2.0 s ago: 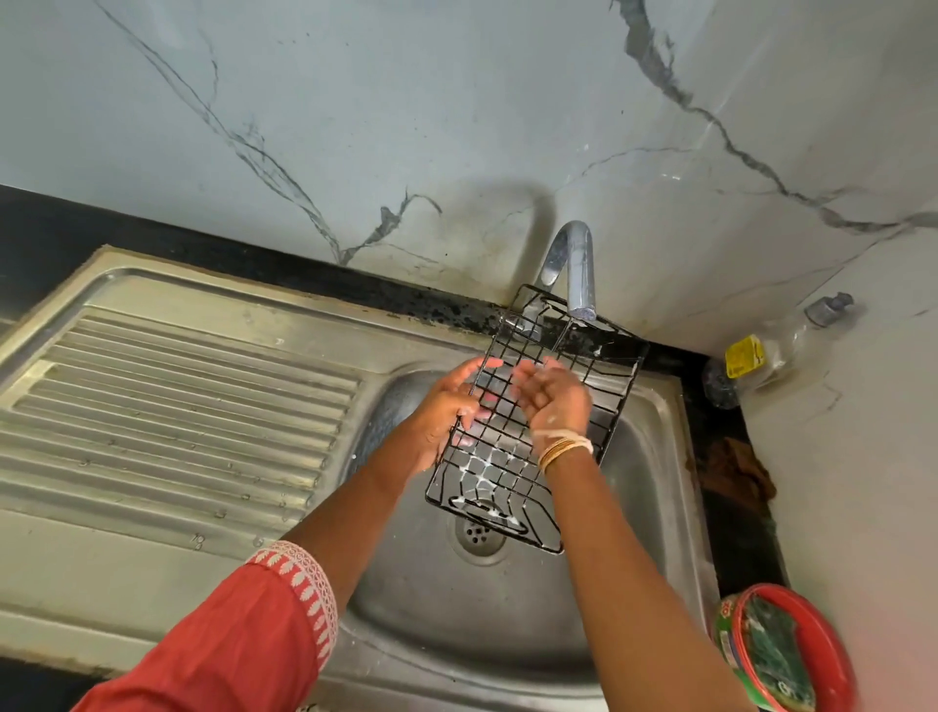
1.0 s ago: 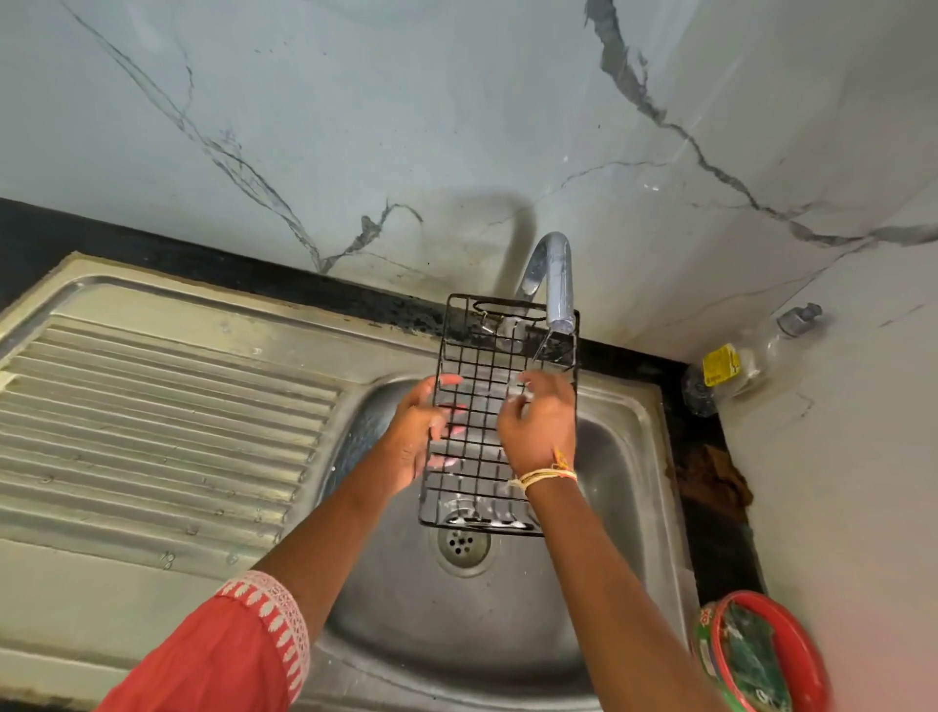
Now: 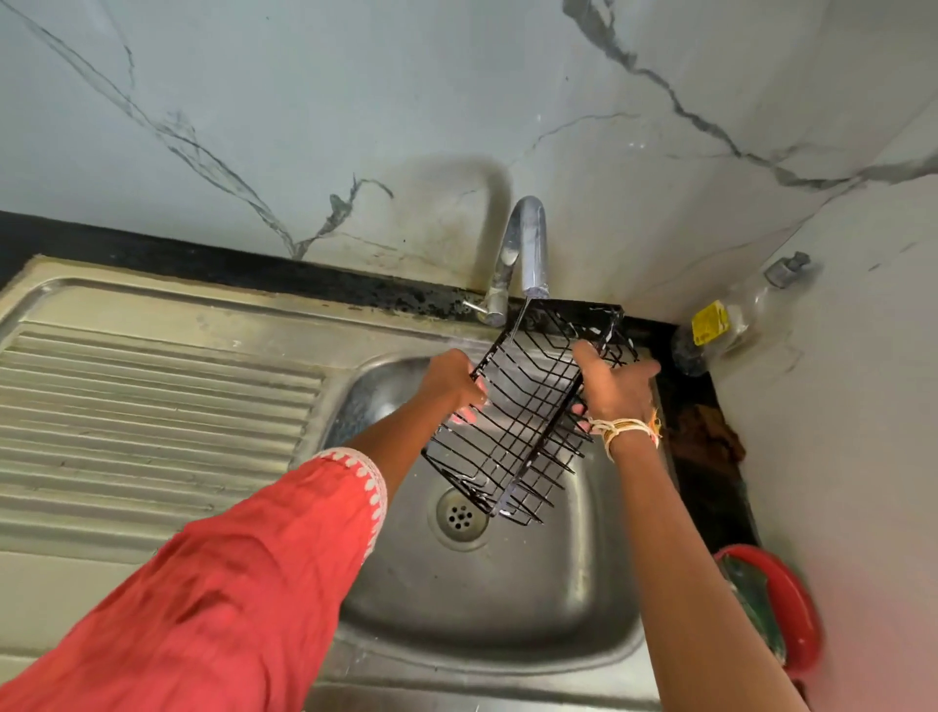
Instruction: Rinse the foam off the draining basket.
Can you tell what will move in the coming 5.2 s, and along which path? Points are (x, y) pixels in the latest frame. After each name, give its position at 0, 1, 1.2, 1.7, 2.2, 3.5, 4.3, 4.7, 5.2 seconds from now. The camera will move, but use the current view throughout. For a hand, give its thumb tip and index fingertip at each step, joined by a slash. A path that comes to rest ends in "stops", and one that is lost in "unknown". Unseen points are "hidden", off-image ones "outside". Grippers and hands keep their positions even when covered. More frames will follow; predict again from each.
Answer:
black wire draining basket: (531, 408) (564, 408) (539, 444) (558, 410) (506, 375) (496, 315) (549, 334) (537, 354) (578, 387)
left hand: (484, 411)/(474, 396) (500, 390)/(502, 383) (499, 338)/(501, 325) (486, 463)/(506, 459) (379, 335)/(419, 358) (425, 356)/(415, 320) (453, 325)/(458, 310) (446, 341)/(468, 324) (480, 347)/(507, 339)
right hand: (573, 338)/(635, 360) (606, 334)/(678, 336) (568, 353)/(638, 350) (619, 336)/(649, 349) (571, 403)/(574, 391) (507, 413)/(534, 369) (488, 419)/(478, 352) (498, 438)/(484, 379) (499, 432)/(482, 369)

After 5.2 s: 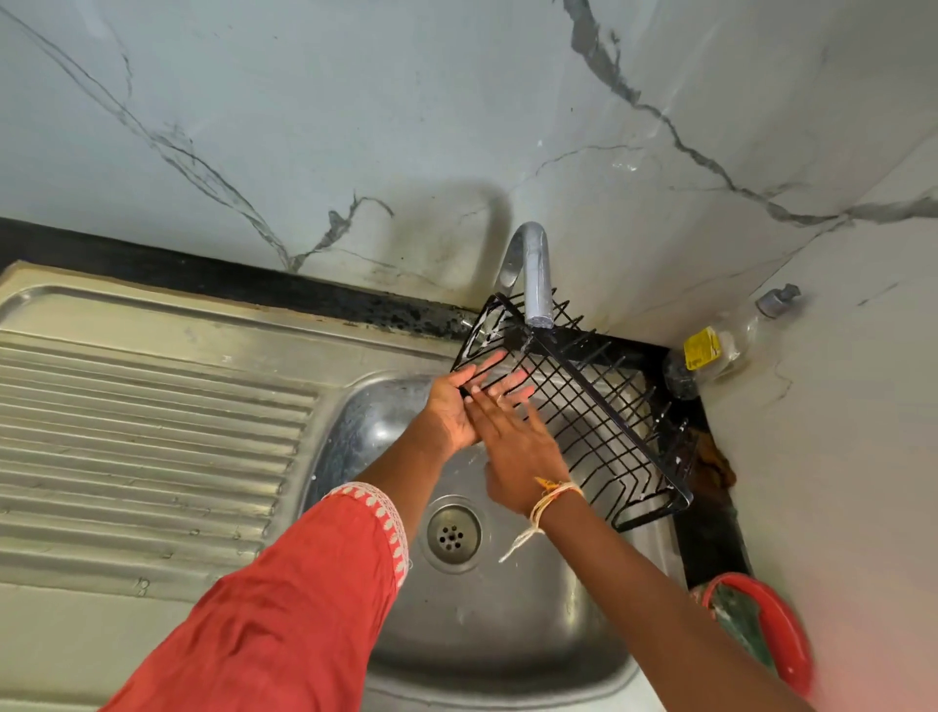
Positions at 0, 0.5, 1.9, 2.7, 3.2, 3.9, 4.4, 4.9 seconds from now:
black wire draining basket: (575, 411) (573, 408) (435, 356) (444, 357) (435, 324) (425, 334) (414, 347) (443, 342)
left hand: (477, 369)/(504, 360) (487, 367)/(516, 353) (363, 391)/(359, 383) (365, 370)/(362, 336) (444, 442)/(451, 400) (440, 456)/(434, 422) (433, 450)/(427, 408) (427, 466)/(435, 406)
right hand: (495, 455)/(479, 391) (494, 466)/(487, 401) (497, 434)/(492, 421) (487, 411)/(489, 422) (475, 403)/(465, 428) (439, 468)/(446, 441) (451, 436)/(456, 404) (438, 494)/(426, 438)

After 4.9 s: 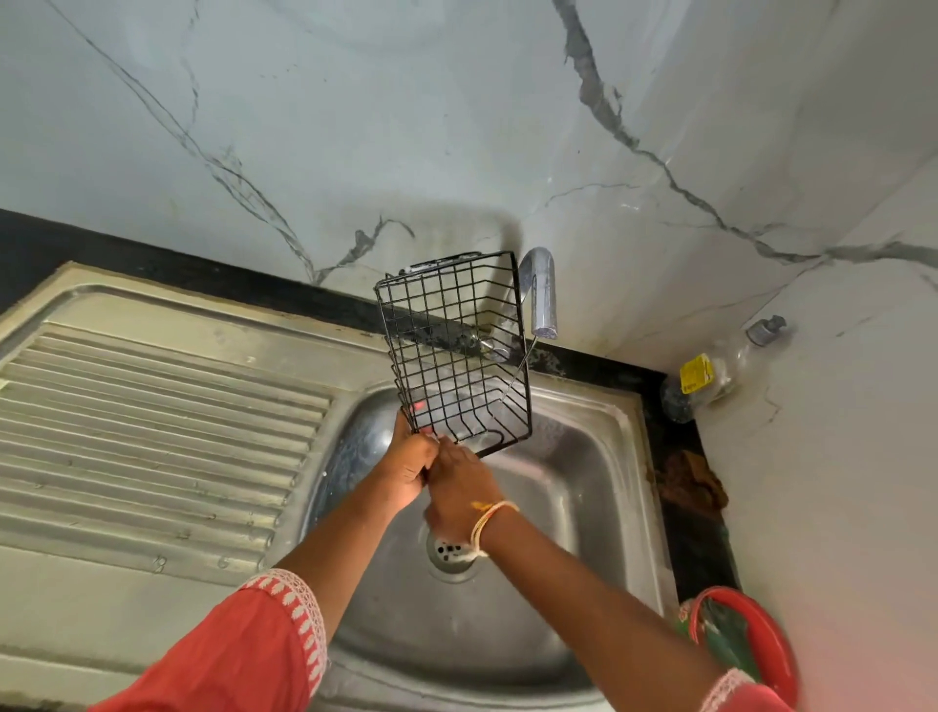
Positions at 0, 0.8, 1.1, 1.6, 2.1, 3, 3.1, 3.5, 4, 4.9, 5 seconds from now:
black wire draining basket: (454, 352) (458, 362) (464, 360) (452, 358) (465, 368) (485, 377) (497, 372) (491, 382) (498, 364) (522, 338) (529, 337)
left hand: (433, 468)/(443, 412) (417, 469)/(431, 420) (429, 465)/(441, 411) (391, 433)/(400, 411) (403, 412)/(389, 384) (402, 421)/(411, 377) (407, 421)/(417, 371) (396, 423)/(414, 365) (413, 408)/(419, 348) (434, 367)/(434, 311) (442, 366)/(441, 312)
right hand: (442, 496)/(432, 443) (441, 491)/(420, 440) (431, 494)/(426, 455) (446, 481)/(426, 442) (445, 492)/(427, 459) (498, 434)/(503, 408) (521, 422)/(545, 401) (515, 443)/(523, 415) (495, 469)/(507, 412) (513, 447)/(533, 395) (468, 444)/(495, 393)

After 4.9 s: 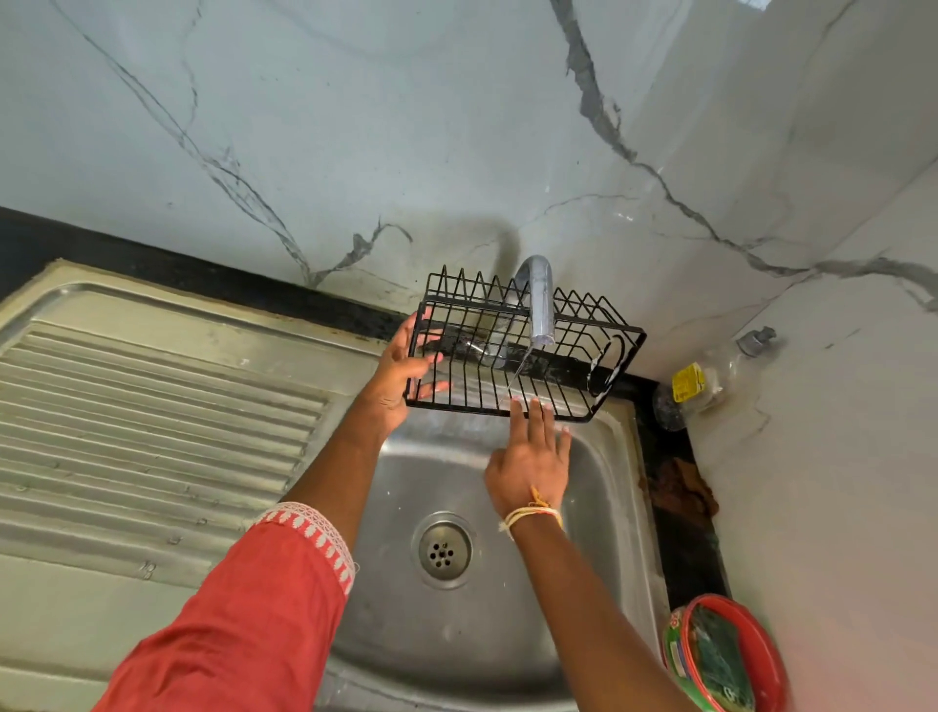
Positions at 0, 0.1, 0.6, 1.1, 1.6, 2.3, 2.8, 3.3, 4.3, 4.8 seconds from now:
black wire draining basket: (519, 345) (526, 345) (545, 349) (499, 357) (476, 378) (443, 336) (460, 349) (454, 337) (455, 342) (453, 352)
left hand: (431, 373)/(431, 317) (439, 372)/(438, 318) (459, 371)/(453, 323) (417, 375)/(410, 323) (397, 359)/(400, 313) (412, 406)/(421, 354) (426, 408)/(429, 360) (425, 405)/(424, 357) (425, 401)/(427, 357) (413, 419)/(422, 368)
right hand: (508, 454)/(529, 402) (464, 450)/(490, 400) (424, 444)/(434, 396) (422, 453)/(431, 394) (468, 456)/(456, 418) (452, 453)/(444, 408) (457, 469)/(457, 411) (470, 486)/(449, 429) (459, 475)/(465, 418) (417, 461)/(416, 425)

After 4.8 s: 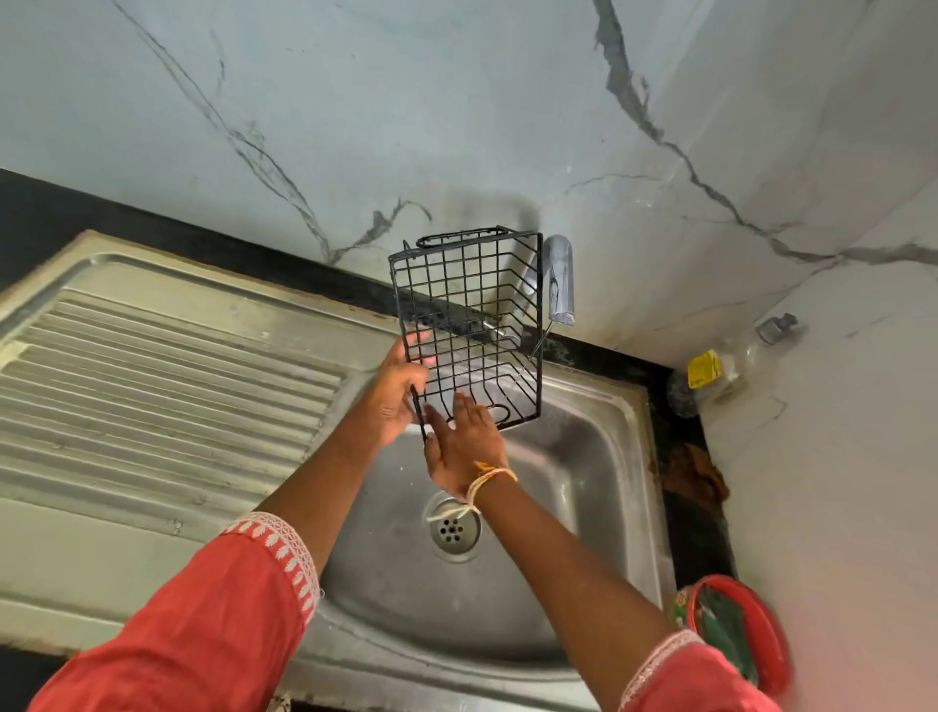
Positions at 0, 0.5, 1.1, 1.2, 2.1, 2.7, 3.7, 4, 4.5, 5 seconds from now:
black wire draining basket: (471, 329) (469, 342) (462, 369) (462, 364) (441, 380) (491, 434) (478, 452) (481, 448) (498, 444) (508, 441)
left hand: (430, 393)/(439, 344) (435, 392)/(442, 353) (443, 358)/(423, 360) (448, 356)/(416, 349) (364, 416)/(362, 394) (409, 387)/(424, 422) (479, 373)/(454, 402) (479, 377)/(444, 410) (487, 377)/(468, 405) (506, 365)/(490, 382)
right hand: (431, 436)/(431, 402) (432, 482)/(431, 427) (473, 481)/(472, 443) (472, 480)/(470, 443) (394, 491)/(408, 458) (522, 408)/(573, 423) (485, 413)/(505, 379) (484, 403)/(508, 369) (462, 427)/(486, 385) (528, 369)/(545, 359)

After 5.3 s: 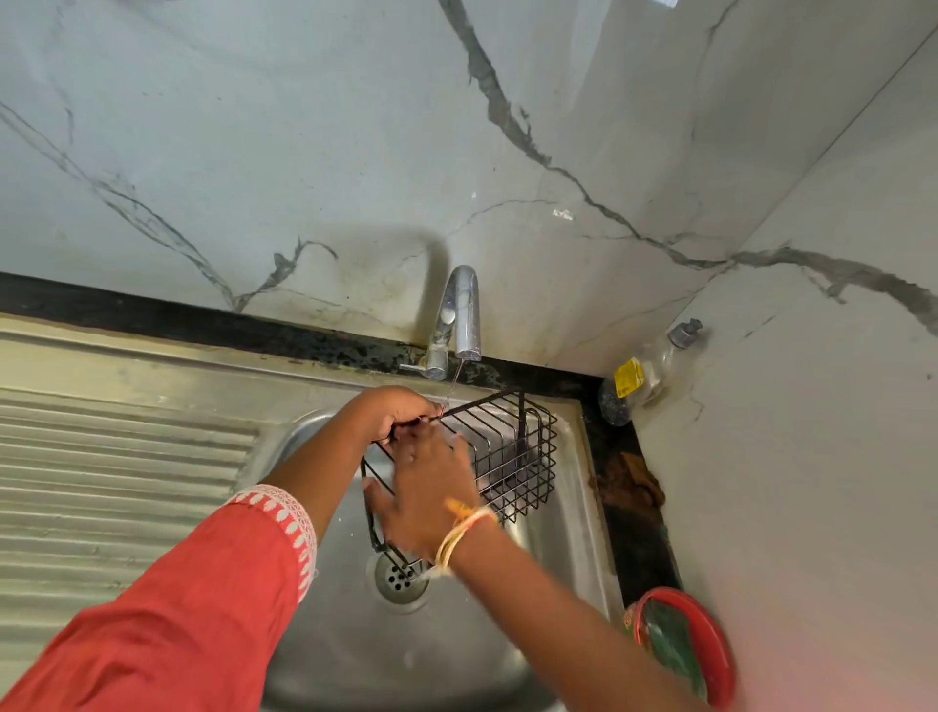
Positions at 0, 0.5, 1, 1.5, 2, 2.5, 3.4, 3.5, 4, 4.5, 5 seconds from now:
black wire draining basket: (459, 477) (450, 469) (417, 479) (424, 478) (420, 470) (414, 461) (411, 454) (410, 459) (442, 467) (433, 451) (444, 448)
left hand: (443, 411)/(428, 431) (420, 401)/(413, 422) (389, 416)/(378, 444) (405, 361)/(408, 396) (387, 374)/(374, 397) (385, 376)/(371, 390) (343, 391)/(336, 406) (336, 391)/(326, 412) (346, 421)/(356, 446) (341, 422)/(332, 455) (347, 420)/(339, 454)
right hand: (371, 486)/(391, 444) (378, 455)/(368, 442) (452, 386)/(479, 358) (375, 449)/(407, 388) (436, 431)/(448, 387) (405, 454)/(405, 391) (475, 407)/(473, 409) (478, 410)/(467, 422) (454, 373)/(473, 413) (395, 439)/(412, 389) (406, 412)/(430, 369)

